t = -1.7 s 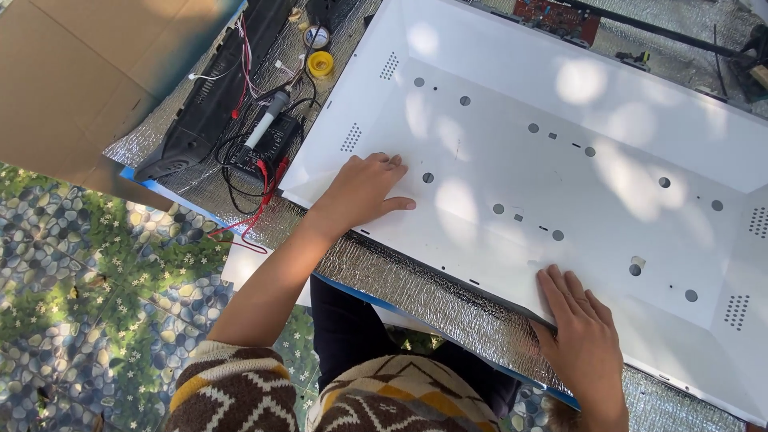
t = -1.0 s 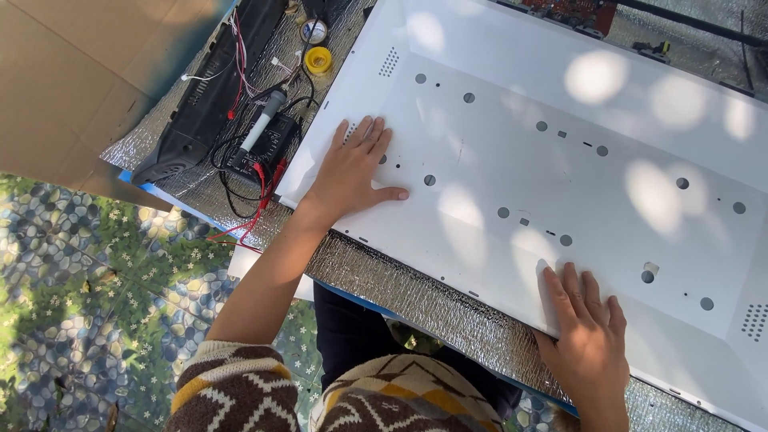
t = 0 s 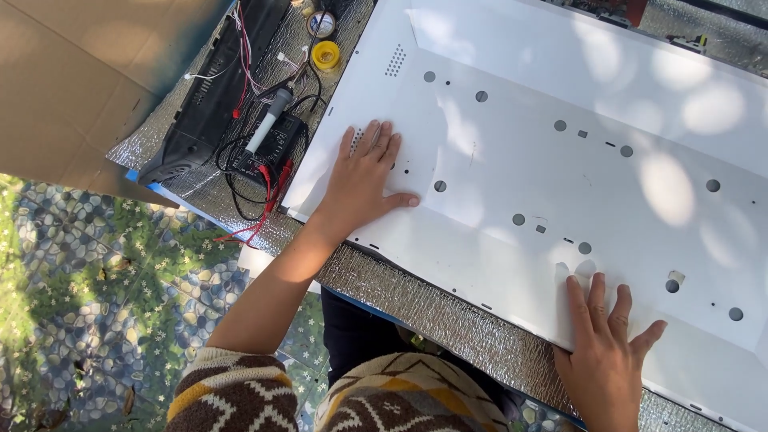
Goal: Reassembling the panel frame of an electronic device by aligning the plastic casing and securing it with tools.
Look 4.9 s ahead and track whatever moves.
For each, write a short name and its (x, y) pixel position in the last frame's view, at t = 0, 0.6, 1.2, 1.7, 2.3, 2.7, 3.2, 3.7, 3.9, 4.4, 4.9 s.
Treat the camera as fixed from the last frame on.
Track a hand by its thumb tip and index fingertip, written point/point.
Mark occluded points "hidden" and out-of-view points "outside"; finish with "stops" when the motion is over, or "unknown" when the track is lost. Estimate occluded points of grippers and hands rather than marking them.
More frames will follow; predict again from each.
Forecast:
left hand: (419, 200)/(397, 135) (421, 199)/(396, 134) (341, 155)/(301, 136) (327, 155)/(305, 146) (340, 159)/(326, 149) (350, 120)/(327, 116) (380, 118)/(347, 130) (404, 179)/(418, 177) (409, 187)/(417, 173) (443, 200)/(429, 190) (449, 204)/(421, 164)

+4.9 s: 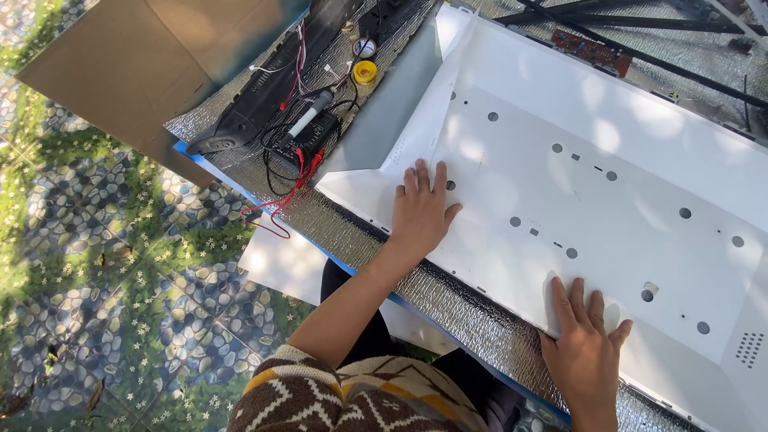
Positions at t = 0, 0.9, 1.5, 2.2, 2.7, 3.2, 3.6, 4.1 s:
left hand: (457, 203)/(438, 163) (449, 220)/(434, 189) (453, 222)/(439, 192) stops
right hand: (546, 341)/(559, 284) (767, 342)/outside (753, 356)/outside outside outside outside outside (741, 398)/(742, 353)

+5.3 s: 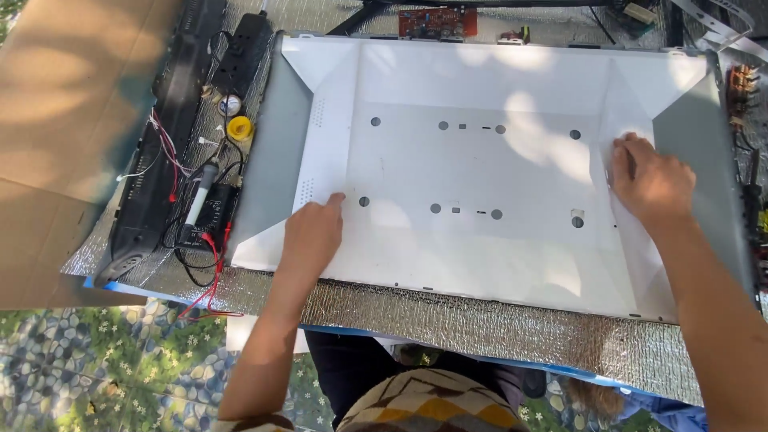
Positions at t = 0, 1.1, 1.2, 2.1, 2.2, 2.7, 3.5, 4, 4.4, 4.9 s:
left hand: (334, 213)/(336, 197) (335, 111)/(344, 104) (337, 109)/(344, 103) (364, 67)/(347, 30) (369, 69)/(347, 29) (372, 71)/(346, 30) (370, 76)/(346, 47) (369, 77)/(344, 49) stops
right hand: (624, 152)/(622, 151) (604, 131)/(609, 110) (600, 129)/(606, 107) (606, 131)/(610, 109) (606, 133)/(610, 110) (605, 133)/(610, 110) (605, 134)/(612, 109) (602, 128)/(637, 95) (602, 124)/(654, 92) (600, 127)/(653, 94)

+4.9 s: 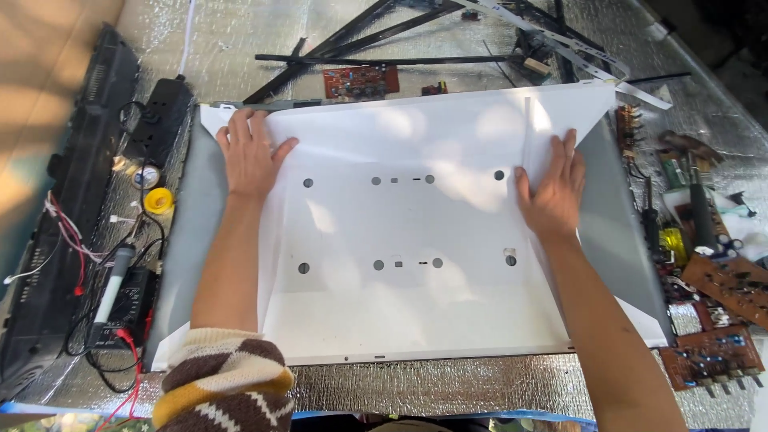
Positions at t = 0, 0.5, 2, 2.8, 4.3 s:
white perforated reflector sheet: (406, 222) (406, 222) (414, 221) (406, 221) (402, 257)
left hand: (293, 139)/(265, 118) (293, 138)/(265, 113) (290, 138)/(263, 128) (258, 137)/(257, 111) (241, 210)/(250, 195)
right hand: (518, 172)/(556, 142) (560, 161)/(612, 145) (578, 161)/(574, 185) (568, 167)/(579, 167) (682, 202)/(666, 140)

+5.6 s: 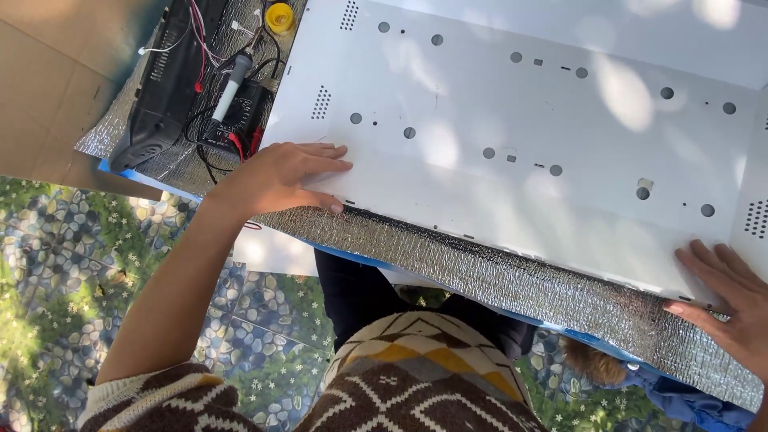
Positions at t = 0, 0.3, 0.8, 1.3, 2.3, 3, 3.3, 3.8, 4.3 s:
right hand: (679, 308)/(685, 250) (682, 291)/(692, 241) (677, 291)/(682, 248) (675, 290)/(672, 252) (660, 302)/(672, 256) (654, 302)/(665, 259) (661, 293)/(665, 260) (659, 283)/(670, 262) (688, 264)/(694, 255)

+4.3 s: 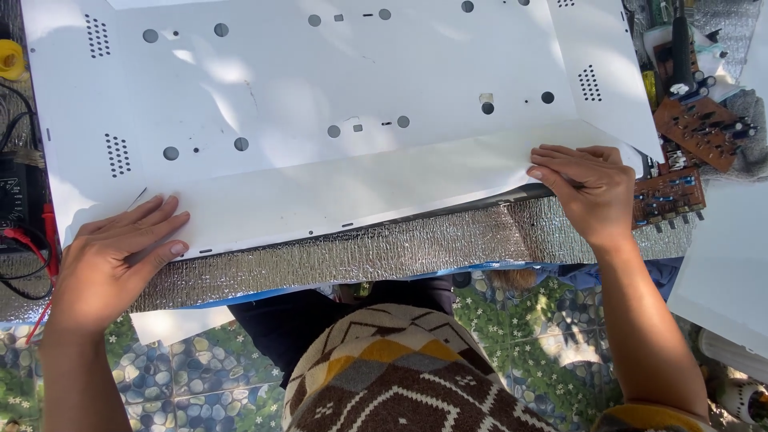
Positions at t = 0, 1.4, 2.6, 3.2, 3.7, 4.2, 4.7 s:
white perforated reflector sheet: (359, 74) (345, 78) (353, 79) (359, 64) (359, 51) (356, 59) (356, 75)
left hand: (180, 248)/(185, 217) (190, 253)/(161, 214) (86, 201)/(86, 204) (113, 136)/(58, 123) (127, 121)/(88, 116) (142, 125)/outside (170, 124)/(41, 82)
right hand: (533, 170)/(534, 162) (496, 211)/(471, 155) (617, 194)/(614, 133) (608, 79)/(624, 67) (580, 46)/(599, 38) (574, 60)/(596, 49) (550, 66)/(607, 29)

